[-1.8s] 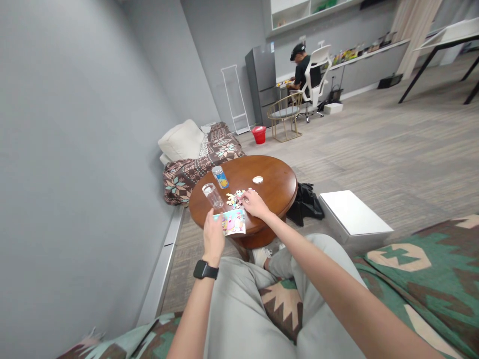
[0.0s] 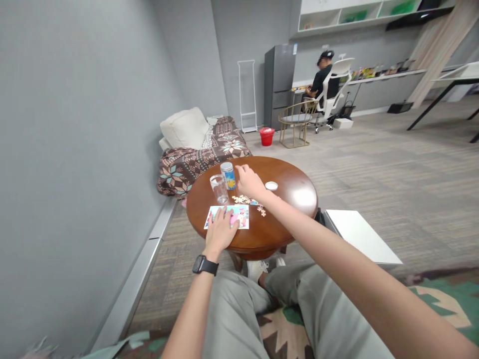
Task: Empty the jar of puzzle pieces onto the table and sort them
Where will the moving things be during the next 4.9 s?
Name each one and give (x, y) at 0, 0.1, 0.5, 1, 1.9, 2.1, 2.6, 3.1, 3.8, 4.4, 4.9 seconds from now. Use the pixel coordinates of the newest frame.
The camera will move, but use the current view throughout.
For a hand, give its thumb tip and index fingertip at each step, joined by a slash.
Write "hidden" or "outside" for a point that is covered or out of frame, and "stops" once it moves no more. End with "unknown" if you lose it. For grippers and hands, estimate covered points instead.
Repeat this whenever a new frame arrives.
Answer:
clear plastic jar: (219, 189) (219, 189) (219, 189) (219, 191) (258, 172) stops
round jar lid: (272, 185) (272, 185) (272, 185) (272, 185) (272, 185) (270, 185) (258, 160) stops
pile of jigsaw puzzle pieces: (248, 201) (248, 201) (248, 201) (248, 201) (248, 201) (248, 201) (248, 201) (248, 201) (255, 198) stops
left hand: (238, 221)/(237, 213) (238, 222)/(237, 212) (237, 221)/(235, 211) (236, 221)/(233, 211) (235, 221)/(232, 211) (235, 220)/(232, 211) (235, 221)/(233, 212) (235, 221)/(233, 211) (235, 222)/(233, 212) (236, 201)/(237, 204) (236, 198)/(234, 196)
right hand: (240, 181)/(235, 169) (233, 175)/(230, 161) (226, 172)/(226, 157) (214, 189)/(213, 171) (262, 175)/(266, 160) (266, 190)/(263, 181) (256, 158)/(263, 156) (255, 166)/(255, 161) (259, 208)/(256, 196) (263, 208)/(261, 197) (263, 211)/(261, 207)

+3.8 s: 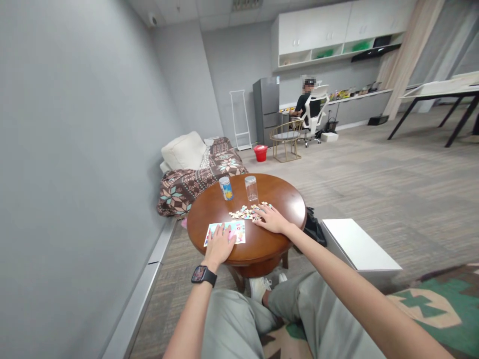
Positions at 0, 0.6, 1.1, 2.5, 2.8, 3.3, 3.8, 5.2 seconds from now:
left hand: (233, 236)/(230, 228) (233, 216)/(234, 219) (232, 214)/(231, 212) (226, 218)/(230, 220) (229, 219)/(228, 215) (235, 217)/(239, 216) (236, 215)/(238, 215) (232, 215)/(234, 214)
right hand: (254, 222)/(251, 210) (258, 221)/(255, 211) (258, 224)/(256, 220) (262, 221)/(259, 221) (261, 221)/(259, 220) (258, 218)/(259, 220) (258, 220)/(260, 223) (265, 216)/(262, 219)

